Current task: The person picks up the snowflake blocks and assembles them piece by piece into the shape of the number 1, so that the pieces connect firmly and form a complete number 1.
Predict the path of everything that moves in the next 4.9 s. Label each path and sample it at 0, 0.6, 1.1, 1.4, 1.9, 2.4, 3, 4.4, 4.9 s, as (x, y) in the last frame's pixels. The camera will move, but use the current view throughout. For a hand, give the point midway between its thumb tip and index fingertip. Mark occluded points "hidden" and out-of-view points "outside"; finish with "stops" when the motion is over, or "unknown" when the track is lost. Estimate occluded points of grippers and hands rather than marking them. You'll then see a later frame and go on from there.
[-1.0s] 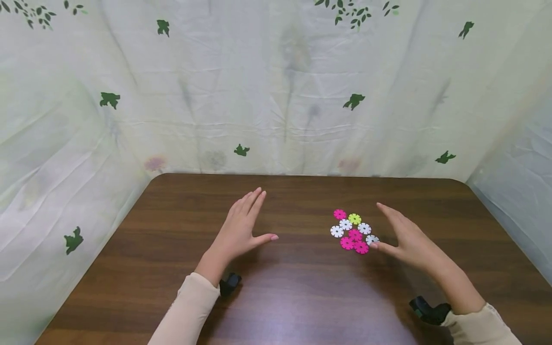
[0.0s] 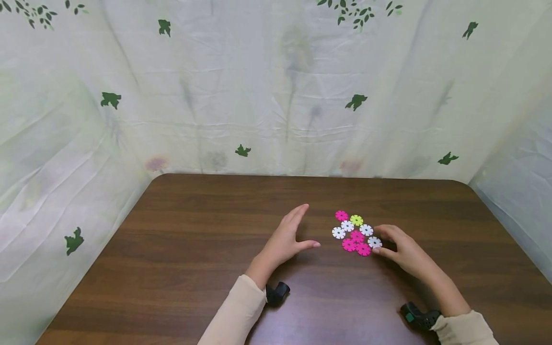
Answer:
white snowflake block: (338, 233) (338, 233) (338, 233) (339, 232) (337, 233) (335, 229) (326, 221) (321, 218) (321, 222)
white snowflake block: (374, 242) (374, 242) (374, 242) (375, 242) (377, 242) (375, 238) (368, 229) (335, 213) (334, 217)
left hand: (306, 224) (321, 232) (328, 231) (332, 231) (332, 233) (329, 230) (320, 223) (315, 219) (316, 224)
right hand: (365, 239) (366, 243) (366, 244) (367, 243) (369, 242) (369, 237) (361, 228) (330, 216) (329, 219)

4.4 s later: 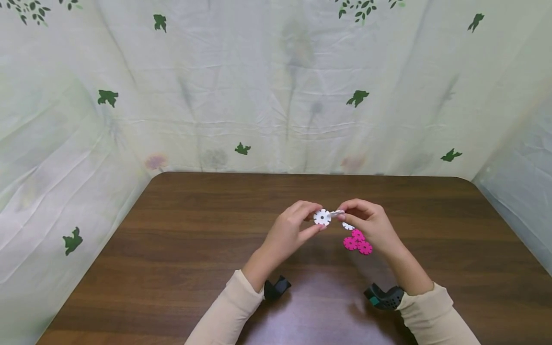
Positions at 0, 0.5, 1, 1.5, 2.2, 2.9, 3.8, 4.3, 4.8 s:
white snowflake block: (322, 218) (322, 222) (321, 220) (321, 219) (315, 222) (308, 222) stops
white snowflake block: (336, 213) (335, 217) (333, 217) (332, 215) (327, 219) (320, 218) stops
right hand: (331, 215) (329, 219) (327, 219) (329, 215) (323, 216) (327, 216) (356, 234) (358, 241) (357, 246)

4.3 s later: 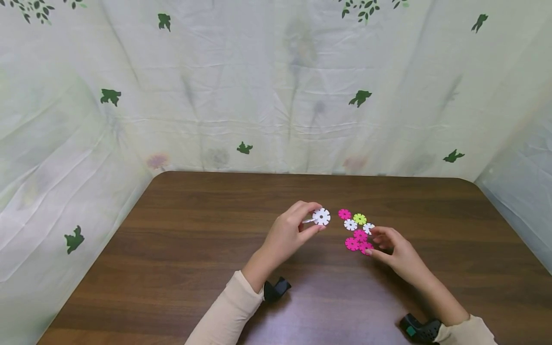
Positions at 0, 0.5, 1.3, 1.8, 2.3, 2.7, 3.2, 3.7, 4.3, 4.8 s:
pink snowflake block: (366, 247) (366, 247) (367, 246) (366, 234) (355, 220) (346, 214) (335, 216) stops
right hand: (360, 241) (359, 247) (360, 245) (358, 235) (347, 222) (339, 217) (331, 218) stops

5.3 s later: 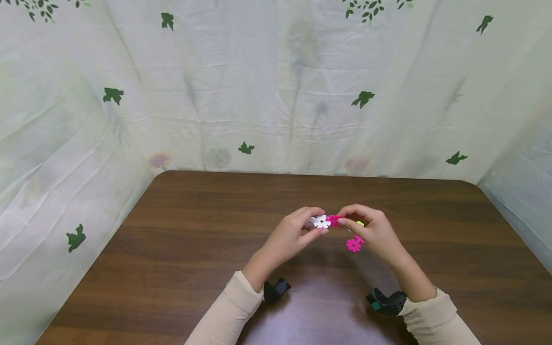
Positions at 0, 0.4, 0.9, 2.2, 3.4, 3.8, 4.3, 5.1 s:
pink snowflake block: (334, 220) (334, 222) (329, 225) (324, 221) stops
pink snowflake block: (354, 245) (354, 245) (354, 245) (354, 245) (356, 245) (357, 241) (353, 230) (343, 219)
right hand: (330, 221) (331, 221) (326, 222) (350, 235) (347, 244) (348, 241) (347, 231) (336, 222)

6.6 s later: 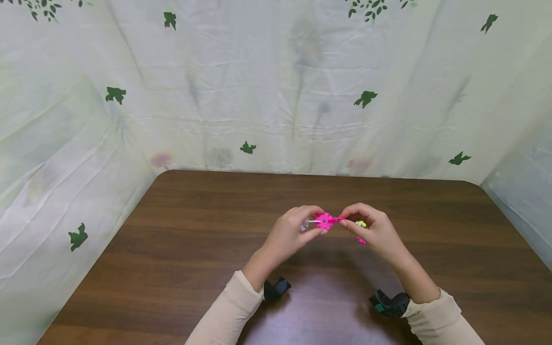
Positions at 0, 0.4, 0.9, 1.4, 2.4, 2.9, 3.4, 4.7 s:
white snowflake block: (314, 221) (314, 220) (312, 224) (310, 230) (307, 231) stops
pink snowflake block: (324, 221) (325, 221) (324, 223) (319, 228) (315, 227) stops
pink snowflake block: (336, 219) (337, 219) (336, 223) (332, 226) (328, 225) stops
right hand: (332, 222) (334, 222) (333, 223) (328, 225) (330, 220) (343, 223) (350, 229) (354, 238)

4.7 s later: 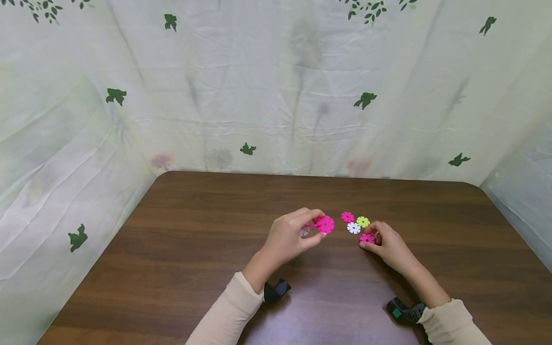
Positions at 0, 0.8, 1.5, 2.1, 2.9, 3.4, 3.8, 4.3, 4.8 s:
pink snowflake block: (367, 240) (362, 234) (356, 225) (345, 217) (339, 222) stops
right hand: (354, 239) (352, 233) (348, 227) (337, 220) (334, 224) (333, 226) (331, 227) stops

